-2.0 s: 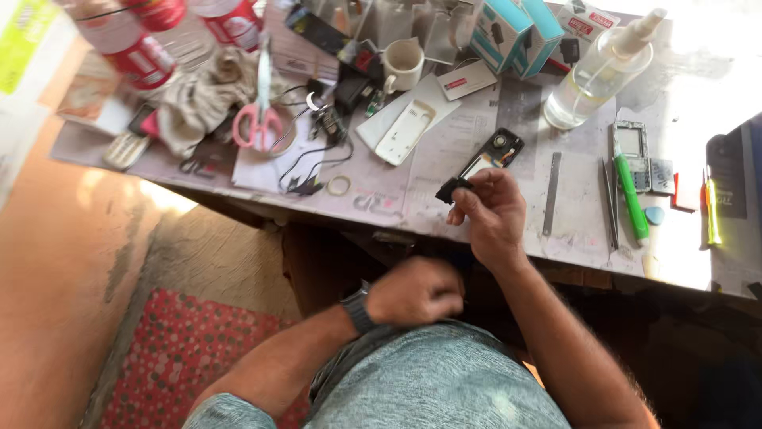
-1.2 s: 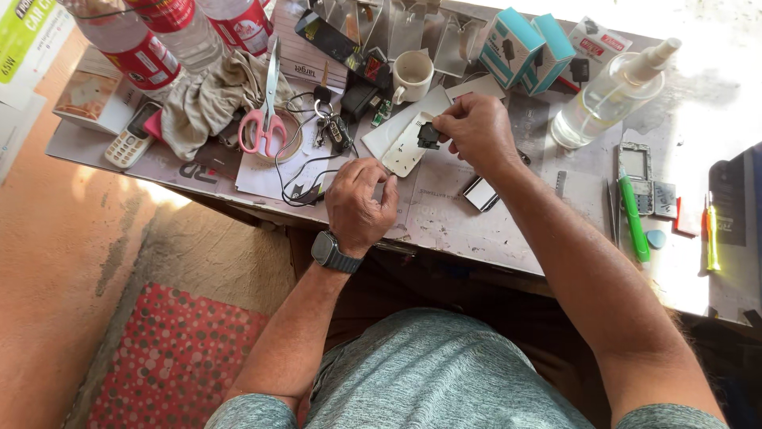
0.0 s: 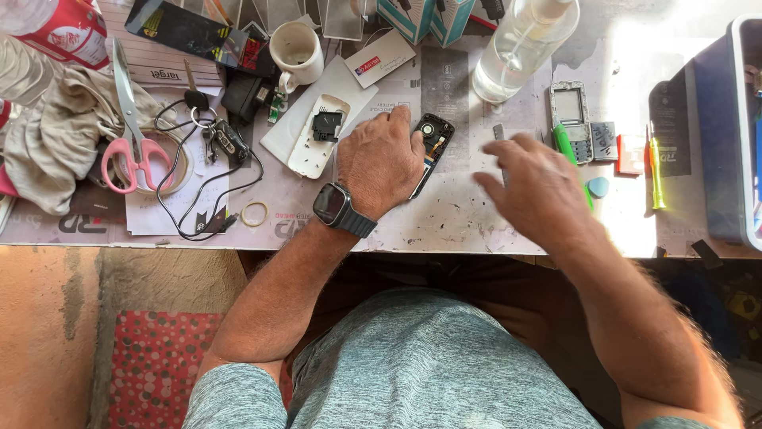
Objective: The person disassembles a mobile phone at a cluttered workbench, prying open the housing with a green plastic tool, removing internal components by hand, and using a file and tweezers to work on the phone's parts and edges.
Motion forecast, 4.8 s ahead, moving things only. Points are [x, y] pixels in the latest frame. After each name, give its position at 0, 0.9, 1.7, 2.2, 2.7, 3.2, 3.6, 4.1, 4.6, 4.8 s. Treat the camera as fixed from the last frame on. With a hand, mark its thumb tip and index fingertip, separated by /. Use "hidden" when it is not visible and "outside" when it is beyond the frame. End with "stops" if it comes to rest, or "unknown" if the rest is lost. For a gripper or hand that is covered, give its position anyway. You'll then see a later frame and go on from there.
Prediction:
metal tweezers: [554, 175] [554, 175] [554, 175] [554, 175] [554, 175] [538, 187] [528, 193] [630, 154] [541, 156] [535, 152]
left hand: [420, 136]/[401, 128] [409, 144]/[406, 120] [433, 149]/[446, 153] [447, 148]/[458, 156] [433, 171]/[455, 169] [426, 182]/[456, 176] [430, 188]/[464, 147] [440, 159]/[465, 158] [438, 158]/[468, 146] [437, 157]/[467, 144]
right hand: [475, 181]/[492, 145] [447, 150]/[444, 118] [451, 159]/[457, 119] [512, 173]/[519, 151] [585, 201]/[599, 179] [546, 222]/[548, 186] [541, 231]/[531, 203] [625, 183]/[635, 169] [549, 180]/[556, 167] [535, 176]/[546, 165]

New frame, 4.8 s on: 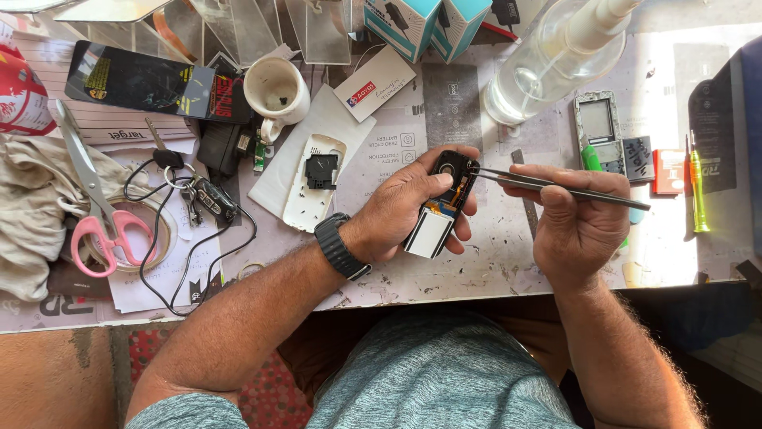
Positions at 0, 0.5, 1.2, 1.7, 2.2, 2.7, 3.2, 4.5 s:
metal tweezers: [562, 188] [558, 186] [564, 185] [566, 179] [562, 187] [562, 187] [565, 187] [580, 181]
left hand: [444, 175]/[474, 154] [446, 175]/[477, 155] [448, 174]/[478, 159] [448, 177]/[480, 161] [448, 176]/[478, 161] [448, 176]/[478, 162] [448, 177]/[479, 162] [442, 185]/[478, 174]
right hand: [555, 194]/[565, 178] [548, 188]/[561, 171] [555, 183]/[567, 167] [560, 175]/[568, 169] [555, 184]/[566, 171] [554, 183]/[564, 171] [556, 184]/[568, 172] [571, 179]/[577, 168]

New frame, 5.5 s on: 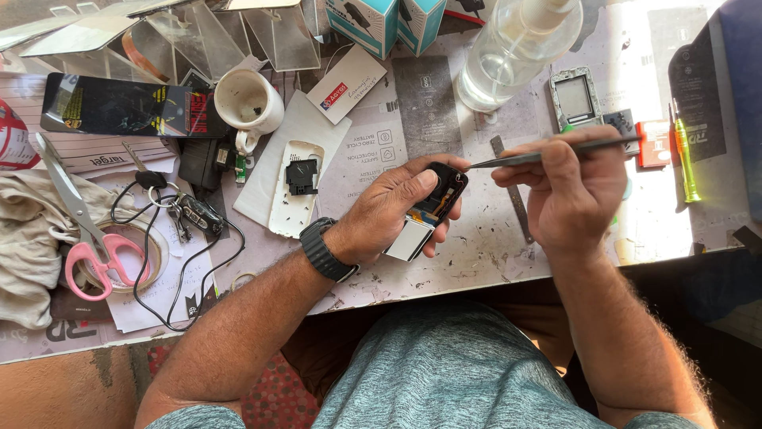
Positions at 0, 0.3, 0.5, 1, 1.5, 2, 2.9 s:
metal tweezers: [555, 151] [551, 155] [549, 153] [545, 151] [542, 149] [532, 146] [547, 152]
left hand: [427, 171]/[466, 168] [426, 168]/[462, 160] [427, 168]/[461, 157] [428, 167]/[460, 154] [430, 165]/[462, 150] stops
right hand: [564, 144]/[561, 142] [559, 147]/[558, 147] [552, 145]/[552, 142] [547, 145]/[544, 142] [548, 140]/[539, 139] [539, 135]/[534, 136] [547, 143]/[549, 141]

